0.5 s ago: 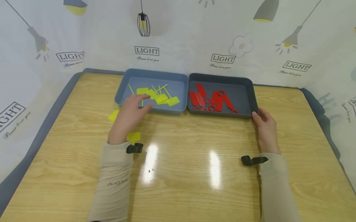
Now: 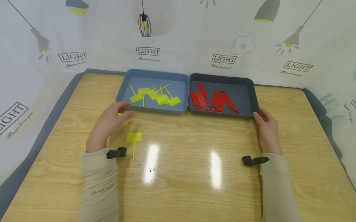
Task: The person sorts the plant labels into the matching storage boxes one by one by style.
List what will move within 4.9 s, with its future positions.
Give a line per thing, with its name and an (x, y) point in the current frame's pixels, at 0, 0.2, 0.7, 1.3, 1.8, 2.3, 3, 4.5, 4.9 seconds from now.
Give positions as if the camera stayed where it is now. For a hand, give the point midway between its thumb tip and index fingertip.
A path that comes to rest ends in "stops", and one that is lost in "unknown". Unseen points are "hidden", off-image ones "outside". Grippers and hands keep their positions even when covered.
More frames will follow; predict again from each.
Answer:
yellow T-shaped plant label: (134, 138) (134, 138) (135, 139) (138, 137) (138, 137) (139, 137) (138, 140) (152, 95) (154, 90)
left hand: (136, 108) (133, 115) (136, 129) (142, 132) (141, 131) (141, 132) (141, 128) (148, 95) (151, 89)

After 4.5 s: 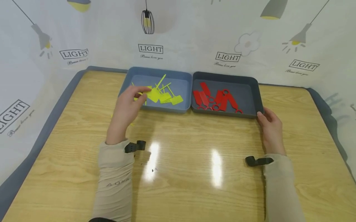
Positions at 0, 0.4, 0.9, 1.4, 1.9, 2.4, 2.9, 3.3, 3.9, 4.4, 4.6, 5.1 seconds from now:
yellow T-shaped plant label: (155, 94) (157, 88) (160, 79) (153, 84) (154, 91) (155, 92) stops
left hand: (151, 93) (154, 87) (157, 82) (152, 86) (153, 90) (154, 92) (154, 94) (156, 97) (153, 93) (144, 94) (137, 96) (124, 105)

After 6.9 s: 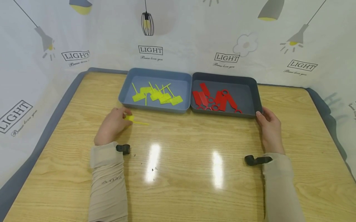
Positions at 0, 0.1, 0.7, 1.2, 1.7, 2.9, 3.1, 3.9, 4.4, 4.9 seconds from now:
yellow T-shaped plant label: (130, 118) (130, 118) (129, 125) (135, 120) (147, 105) (163, 89) (167, 91) (168, 86) (171, 87) hidden
left hand: (134, 118) (134, 119) (135, 120) (138, 113) (149, 100) (167, 89) (170, 90) (173, 89) (176, 92) unknown

